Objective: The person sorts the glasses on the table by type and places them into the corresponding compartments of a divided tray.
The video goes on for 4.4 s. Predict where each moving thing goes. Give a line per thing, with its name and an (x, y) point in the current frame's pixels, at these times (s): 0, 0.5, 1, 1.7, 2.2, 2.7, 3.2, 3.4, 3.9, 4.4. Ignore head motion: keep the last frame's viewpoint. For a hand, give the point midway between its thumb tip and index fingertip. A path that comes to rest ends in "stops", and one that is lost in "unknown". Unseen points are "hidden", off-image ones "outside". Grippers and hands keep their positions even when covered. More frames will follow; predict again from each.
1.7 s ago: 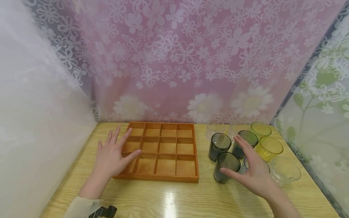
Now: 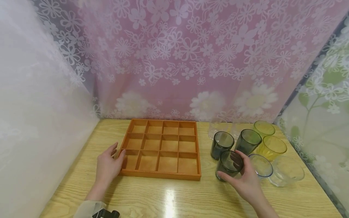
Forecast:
dark gray glass: (229, 166) (228, 166) (228, 166) (225, 164) (222, 158) (214, 151) (205, 146) (203, 143) (197, 140) (190, 133)
right hand: (230, 160) (227, 161) (226, 161) (223, 160) (220, 154) (212, 147) (203, 143) (201, 141) (195, 137) (189, 129)

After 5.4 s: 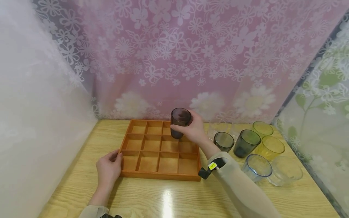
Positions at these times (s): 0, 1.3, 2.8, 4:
dark gray glass: (179, 123) (156, 116) (154, 122) (154, 123)
right hand: (178, 119) (156, 113) (155, 120) (169, 120)

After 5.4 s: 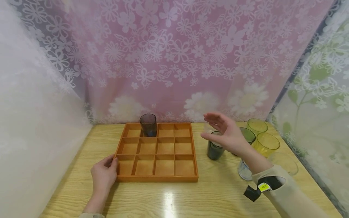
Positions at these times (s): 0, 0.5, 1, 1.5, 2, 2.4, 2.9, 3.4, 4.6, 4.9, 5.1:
blue-tinted glass: (249, 170) (249, 170) (249, 170) (249, 170) (249, 170) (249, 170) (249, 170) (249, 170) (249, 165) (247, 163) (245, 161)
right hand: (208, 125) (222, 131) (232, 136) (238, 142) (247, 146) (253, 150) (253, 155) (252, 156) (248, 161) (246, 159) (245, 156)

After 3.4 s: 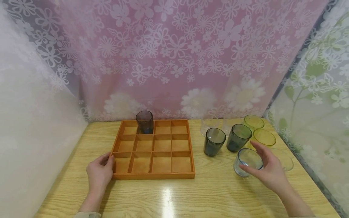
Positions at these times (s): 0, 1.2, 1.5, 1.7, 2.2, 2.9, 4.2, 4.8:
blue-tinted glass: (248, 163) (244, 162) (242, 160) (241, 158) (239, 149) (221, 145) (175, 141) (161, 136)
right hand: (249, 153) (245, 158) (243, 156) (242, 153) (239, 148) (224, 143) (176, 137) (162, 133)

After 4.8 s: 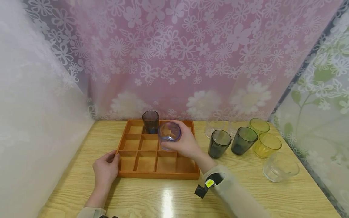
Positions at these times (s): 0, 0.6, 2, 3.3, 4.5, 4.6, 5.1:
blue-tinted glass: (170, 136) (158, 133) (148, 138) stops
right hand: (169, 133) (159, 130) (149, 136) (158, 137) (195, 140) (200, 140) (222, 140)

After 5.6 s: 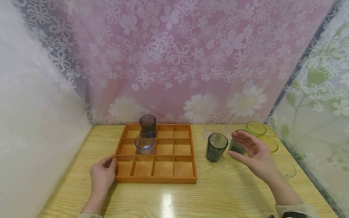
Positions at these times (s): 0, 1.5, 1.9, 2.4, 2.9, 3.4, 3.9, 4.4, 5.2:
clear glass: (281, 169) (281, 169) (281, 169) (281, 169) (278, 169) (278, 167) (270, 161) (257, 160) (225, 158)
right hand: (236, 143) (276, 149) (281, 155) (279, 158) (278, 161) (276, 159) (269, 155) (254, 154) (222, 154)

